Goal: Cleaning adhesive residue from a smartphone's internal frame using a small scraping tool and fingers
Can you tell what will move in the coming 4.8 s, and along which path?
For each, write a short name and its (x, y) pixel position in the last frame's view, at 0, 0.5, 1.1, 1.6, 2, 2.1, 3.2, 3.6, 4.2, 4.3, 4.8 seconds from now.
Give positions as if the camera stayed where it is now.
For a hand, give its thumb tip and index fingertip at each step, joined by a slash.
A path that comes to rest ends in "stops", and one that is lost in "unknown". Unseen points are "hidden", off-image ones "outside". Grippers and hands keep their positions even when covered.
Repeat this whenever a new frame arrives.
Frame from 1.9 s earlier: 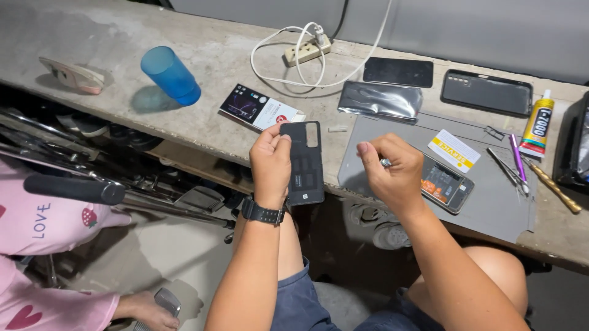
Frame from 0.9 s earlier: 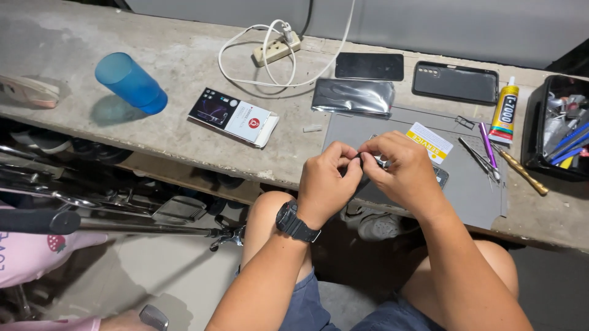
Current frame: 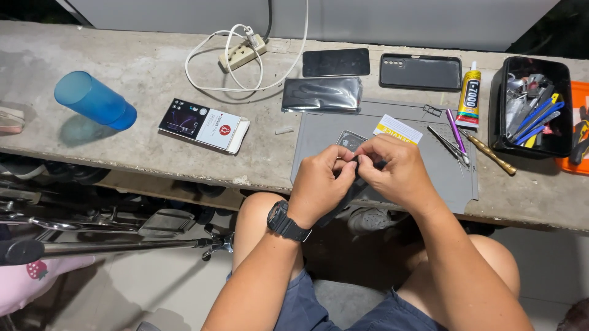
black phone back cover: (342, 191) (340, 195) (328, 193) (329, 193) (325, 195) (324, 195) (315, 199) (311, 198) (307, 199) (306, 199) (294, 204)
left hand: (350, 165)/(351, 162) (340, 162)/(340, 159) (329, 161)/(330, 157) (327, 159)/(330, 154) (335, 167)/(336, 160) (336, 171)/(336, 160) (326, 175)/(326, 161) (320, 173)/(321, 159) (316, 175)/(317, 161) (314, 174)/(314, 161) (301, 178)/(301, 165)
right hand: (359, 157)/(358, 159) (367, 145)/(359, 142) (352, 158)/(345, 155) (357, 152)/(347, 150) (354, 165)/(356, 167) (353, 165)/(356, 169) (340, 168)/(350, 173) (341, 164)/(335, 166) (331, 166)/(337, 171) (331, 165)/(333, 170) (320, 168)/(326, 176)

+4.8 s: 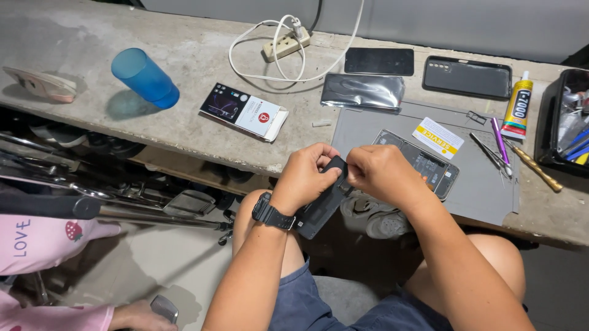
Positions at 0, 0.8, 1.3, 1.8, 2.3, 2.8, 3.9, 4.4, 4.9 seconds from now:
black phone back cover: (325, 198) (314, 203) (322, 199) (331, 184) (385, 180) (415, 189) (365, 183) (364, 184) (376, 182)
left hand: (336, 172)/(336, 160) (321, 172)/(319, 161) (327, 169)/(326, 157) (335, 153)/(331, 140) (380, 144)/(375, 148) (386, 154)/(392, 150) (331, 148)/(332, 150) (328, 147)/(333, 148) (343, 144)/(349, 145)
right hand: (354, 165)/(361, 173) (344, 158)/(346, 163) (353, 144)/(343, 146) (353, 149)/(349, 143) (380, 160)/(377, 150) (401, 167)/(398, 157) (347, 161)/(342, 154) (345, 162)/(342, 154) (362, 158)/(357, 152)

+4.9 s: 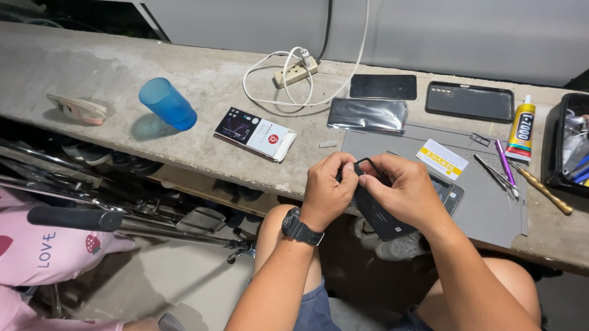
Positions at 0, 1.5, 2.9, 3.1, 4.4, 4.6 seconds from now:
black phone back cover: (381, 201) (400, 210) (371, 203) (372, 200) (403, 207) (402, 207)
left hand: (347, 163)/(354, 165) (366, 169)/(369, 168) (343, 161)/(340, 165) (342, 155)/(342, 161) (349, 147)/(354, 157) (319, 129)/(318, 151)
right hand: (367, 178)/(361, 171) (383, 179)/(380, 171) (359, 176)/(350, 155) (362, 173)/(355, 151) (414, 171)/(411, 158) (413, 172)/(410, 158)

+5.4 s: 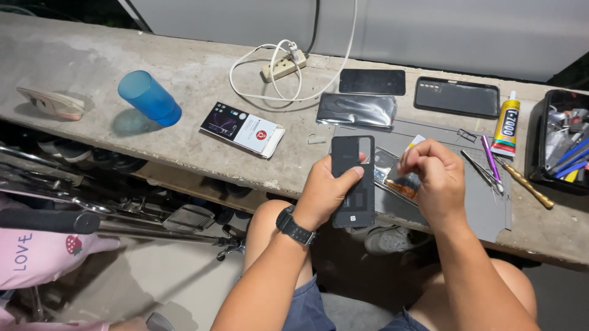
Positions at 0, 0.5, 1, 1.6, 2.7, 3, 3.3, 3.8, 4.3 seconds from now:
black phone back cover: (353, 181) (342, 194) (330, 197) (325, 196) (363, 214) (372, 218) (372, 220) (368, 215) (357, 210)
left hand: (363, 169)/(363, 158) (353, 180)/(359, 170) (339, 183)/(343, 176) (335, 182)/(339, 174) (373, 186)/(375, 194) (383, 187)/(386, 194) (386, 188)/(391, 195) (377, 184)/(378, 193) (360, 180)/(367, 187)
right hand: (417, 157)/(406, 164) (373, 159)/(372, 155) (373, 150)/(365, 156) (359, 152)/(365, 154) (380, 177)/(381, 178) (392, 175)/(389, 179) (398, 177)/(388, 177) (387, 174)/(381, 171) (370, 168)/(364, 166)

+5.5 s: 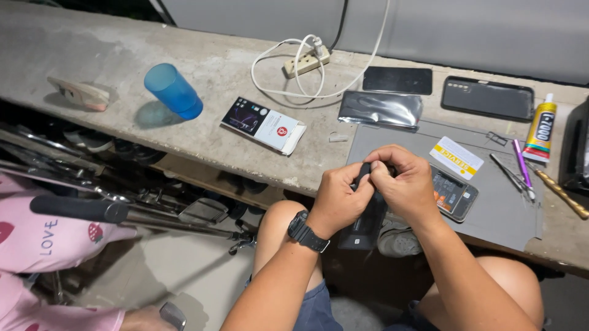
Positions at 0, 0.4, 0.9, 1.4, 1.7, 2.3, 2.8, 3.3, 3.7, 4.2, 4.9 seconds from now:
black phone back cover: (367, 207) (382, 207) (397, 212) (399, 212) (395, 211) (380, 210) (352, 209) (346, 211) (353, 207) (379, 209) (396, 216)
left hand: (366, 176)/(374, 184) (387, 175)/(395, 184) (405, 185)/(411, 193) (402, 185)/(408, 193) (402, 184)/(410, 193) (386, 180)/(395, 186) (356, 181)/(360, 187) (349, 184)/(355, 187) (356, 178)/(362, 181) (386, 177)/(395, 183) (406, 183)/(409, 193)
right hand: (377, 164)/(368, 160) (394, 162)/(387, 158) (415, 176)/(409, 167) (416, 173)/(409, 167) (411, 176)/(405, 167) (396, 169)/(390, 162) (367, 171)/(360, 169) (360, 174)/(354, 174) (370, 168)/(360, 166) (399, 169)/(396, 163) (427, 174)/(422, 174)

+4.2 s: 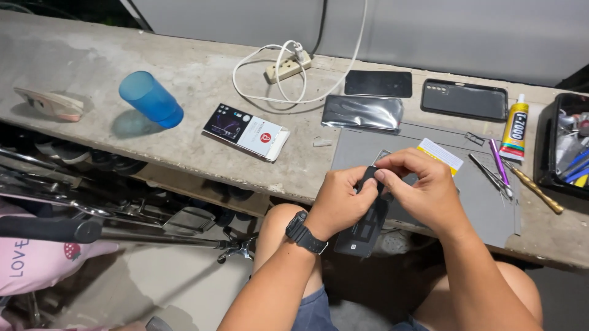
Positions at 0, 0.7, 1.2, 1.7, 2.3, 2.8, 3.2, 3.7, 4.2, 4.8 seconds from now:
black phone back cover: (364, 212) (382, 219) (379, 220) (361, 212) (324, 221) (326, 218) (334, 217) (360, 222) (373, 227) (372, 226)
left hand: (371, 180)/(379, 186) (390, 186)/(393, 195) (388, 186)/(391, 196) (364, 176)/(374, 184) (335, 188)/(342, 195) (334, 191)/(335, 198) (344, 188)/(346, 196) (375, 192)/(374, 202) (389, 197)/(390, 204) (382, 190)/(387, 197)
right hand: (382, 172)/(379, 166) (410, 176)/(404, 177) (401, 176)/(404, 180) (417, 160)/(408, 179) (346, 173)/(337, 169) (348, 184)/(346, 182) (360, 182)/(357, 181) (390, 187)/(396, 192) (407, 191)/(411, 197) (401, 184)/(406, 191)

